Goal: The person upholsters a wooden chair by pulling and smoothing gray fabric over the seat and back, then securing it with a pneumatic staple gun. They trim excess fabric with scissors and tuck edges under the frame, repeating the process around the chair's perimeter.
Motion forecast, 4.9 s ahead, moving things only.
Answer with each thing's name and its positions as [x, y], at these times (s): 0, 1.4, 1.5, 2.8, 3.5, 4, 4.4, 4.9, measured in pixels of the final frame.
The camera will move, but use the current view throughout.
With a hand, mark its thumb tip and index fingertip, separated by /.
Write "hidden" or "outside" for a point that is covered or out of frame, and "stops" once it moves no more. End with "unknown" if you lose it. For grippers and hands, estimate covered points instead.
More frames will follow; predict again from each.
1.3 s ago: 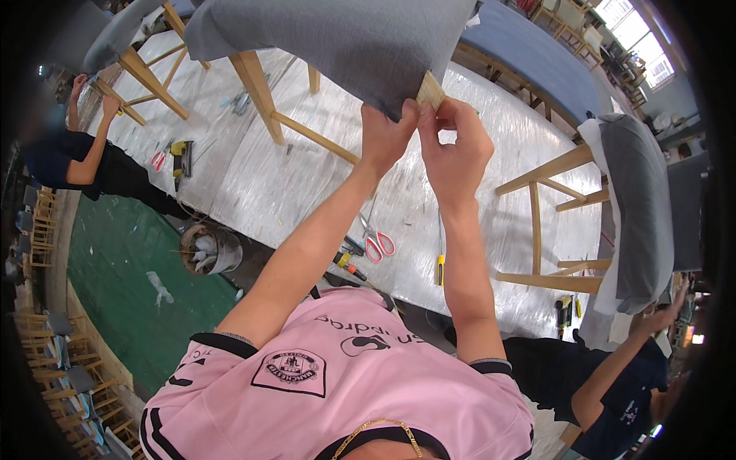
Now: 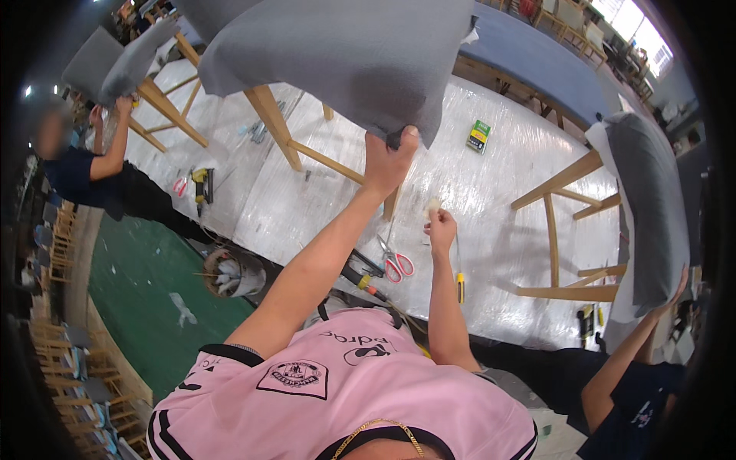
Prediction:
wooden chair with gray fabric cover: [345, 75] [358, 48] [360, 48] [360, 55] [360, 56] [354, 63] [354, 52] [335, 62]
yellow pneumatic staple gun: [357, 274] [357, 274] [357, 274] [357, 274] [357, 274] [357, 274] [357, 274] [344, 264]
small tan card piece: [434, 208] [445, 229] stops
left hand: [411, 131]/[407, 128] [422, 130]/[409, 117] [422, 129]/[408, 118] [417, 131]/[411, 132] [418, 134]/[418, 149] [439, 126]/[420, 125] [436, 128]/[409, 98] [427, 129]/[411, 105]
right hand: [431, 209]/[432, 209] [531, 385]/[513, 369] [531, 385]/[514, 371] [441, 128]/[427, 157] [447, 137]/[432, 157] [444, 140]/[429, 162] [401, 187]/[392, 206] [359, 282]/[360, 270]

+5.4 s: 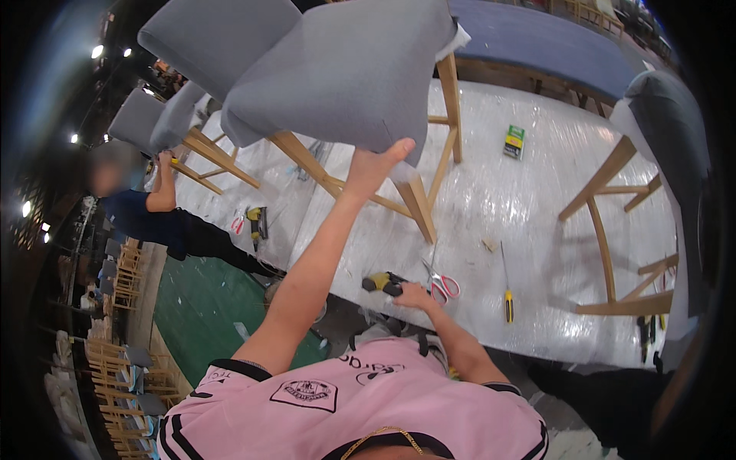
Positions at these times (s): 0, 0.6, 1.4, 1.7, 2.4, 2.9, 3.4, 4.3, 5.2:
wooden chair with gray fabric cover: [339, 98] [347, 96] [349, 93] [355, 98] [377, 95] [397, 93] [390, 109] [385, 83] [339, 121]
yellow pneumatic staple gun: [386, 284] [470, 197] [463, 144] [471, 179] [382, 196] [449, 213] [495, 305] [485, 293] [485, 293]
left hand: [411, 143]/[394, 125] [416, 141]/[399, 126] [415, 144]/[409, 131] [419, 143]/[409, 131] [432, 160]/[421, 147] [424, 167]/[424, 129] [319, 284]/[319, 281] [311, 103]/[310, 80] [317, 194]/[291, 172]
right hand: [394, 303]/[401, 292] [453, 225]/[457, 201] [450, 166]/[446, 163] [462, 213]/[445, 182] [368, 208]/[387, 190] [430, 224]/[438, 232] [483, 304]/[505, 295] [464, 148]/[459, 144] [382, 167]/[396, 153]

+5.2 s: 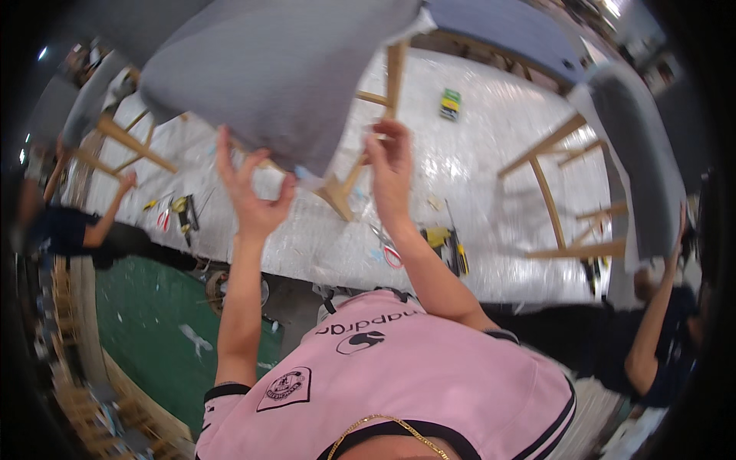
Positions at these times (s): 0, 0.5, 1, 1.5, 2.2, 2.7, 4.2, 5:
wooden chair with gray fabric cover: [282, 86] [296, 68] [300, 69] [285, 70] [298, 63] [259, 111] [291, 101] [291, 101]
red and white scissors: [388, 248] [388, 248] [388, 248] [388, 248] [394, 244] [385, 242] [304, 189] [303, 191]
left hand: [292, 172]/[265, 148] [306, 173]/[293, 160] [292, 171]/[277, 166] [279, 160]/[260, 158] [295, 128]/[211, 91] [258, 180]/[170, 160] [271, 192]/[266, 196] [273, 195]/[268, 197]
right hand: [367, 139]/[379, 123] [343, 132]/[345, 149] [349, 139]/[346, 166] [325, 97]/[328, 133] [377, 244]/[378, 240] [388, 249]/[393, 233] [289, 208]/[291, 180] [287, 204]/[290, 184]

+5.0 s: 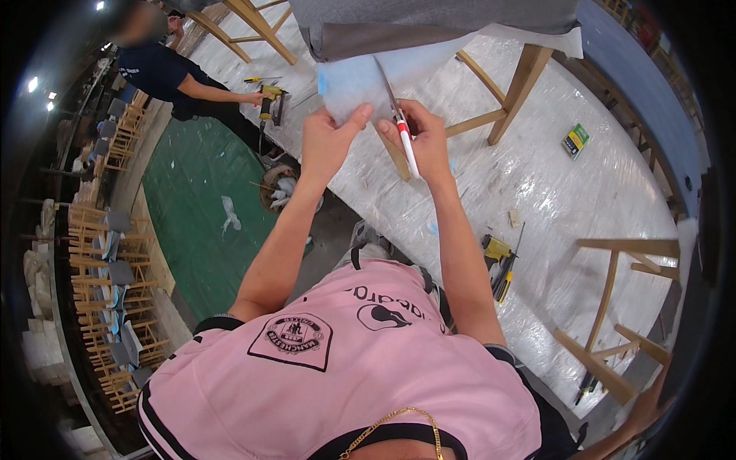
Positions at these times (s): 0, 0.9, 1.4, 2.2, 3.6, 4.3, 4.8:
red and white scissors: [399, 120] [441, 122] [455, 86] [432, 55] [452, 146] [468, 276] [407, 365]
piece of white-blue batting: [348, 87] [339, 84] [363, 105] [378, 99] [375, 136] [427, 251] [420, 346]
left hand: [368, 109]/[362, 110] [312, 65]/[341, 56] [369, 79]/[368, 72] [385, 83]/[383, 67] [398, 128]/[398, 122] [460, 258]/[449, 259] [438, 241]/[439, 235]
right hand: [377, 125]/[390, 110] [421, 129]/[421, 125] [433, 110]/[450, 91] [448, 98]/[442, 55] [431, 174]/[433, 140] [457, 268]/[467, 262] [419, 362]/[418, 372]

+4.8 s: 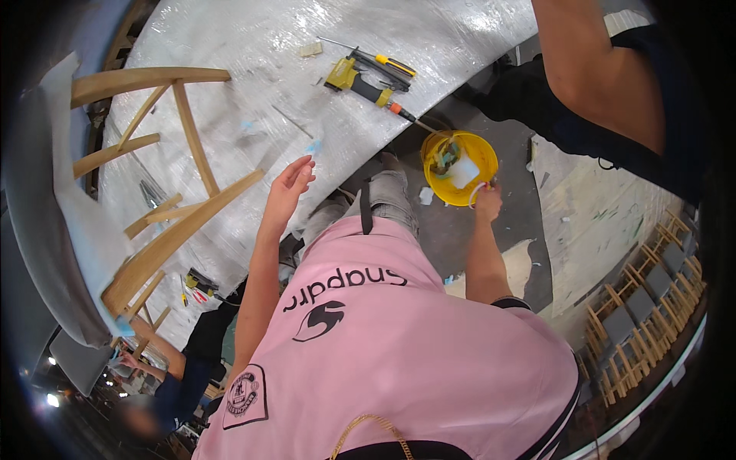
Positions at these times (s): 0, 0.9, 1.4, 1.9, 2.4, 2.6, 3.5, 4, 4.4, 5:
red and white scissors: [483, 190] [191, 320] [152, 330] [205, 282] [179, 290] [181, 280] [180, 333] [150, 328] [142, 314] [188, 303]
left hand: [306, 168]/[309, 158] [125, 308]/[130, 315] [125, 320]/[134, 311] [126, 297]/[139, 286] [126, 300]/[139, 282] [127, 299]/[138, 283] [125, 314]/[135, 294] [130, 309]/[141, 282] [132, 304]/[137, 277] [137, 293]/[140, 271]
right hand: [480, 179]/[493, 181] [198, 345]/[193, 286] [169, 354]/[162, 296] [201, 289]/[187, 260] [172, 294]/[161, 275] [173, 282]/[165, 268] [192, 352]/[175, 299] [169, 353]/[142, 285] [164, 334]/[129, 275] [203, 316]/[171, 269]

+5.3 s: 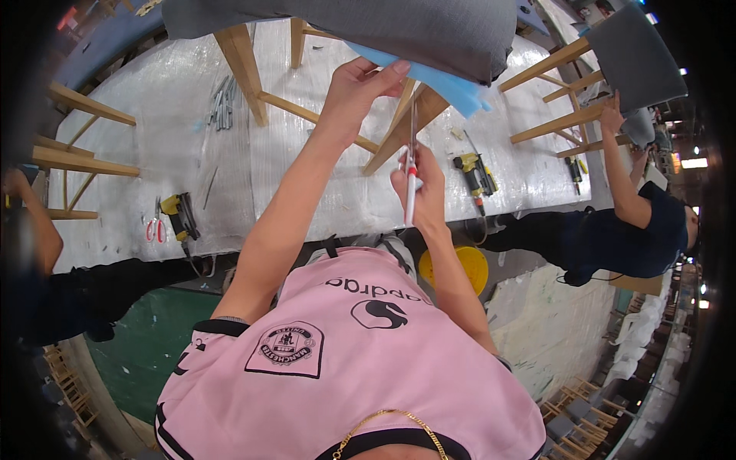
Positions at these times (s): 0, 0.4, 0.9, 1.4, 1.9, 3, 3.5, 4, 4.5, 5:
wooden chair with gray fabric cover: [345, 29] [345, 29] [345, 29] [345, 29] [345, 29] outside outside stops
red and white scissors: [412, 163] [404, 140] [406, 136] [407, 142] [420, 183] [478, 286] [423, 189] [440, 156] stops
left hand: [401, 65]/[401, 71] [405, 67]/[397, 73] [404, 68]/[397, 73] [413, 83]/[412, 89] [425, 85]/[422, 85] outside outside outside outside outside
right hand: [388, 174]/[406, 145] [379, 143]/[397, 117] [384, 135]/[397, 116] [387, 142]/[393, 125] [393, 173]/[411, 157] [483, 274]/[481, 277] [421, 196]/[430, 190] [478, 5]/[463, 4] outside outside

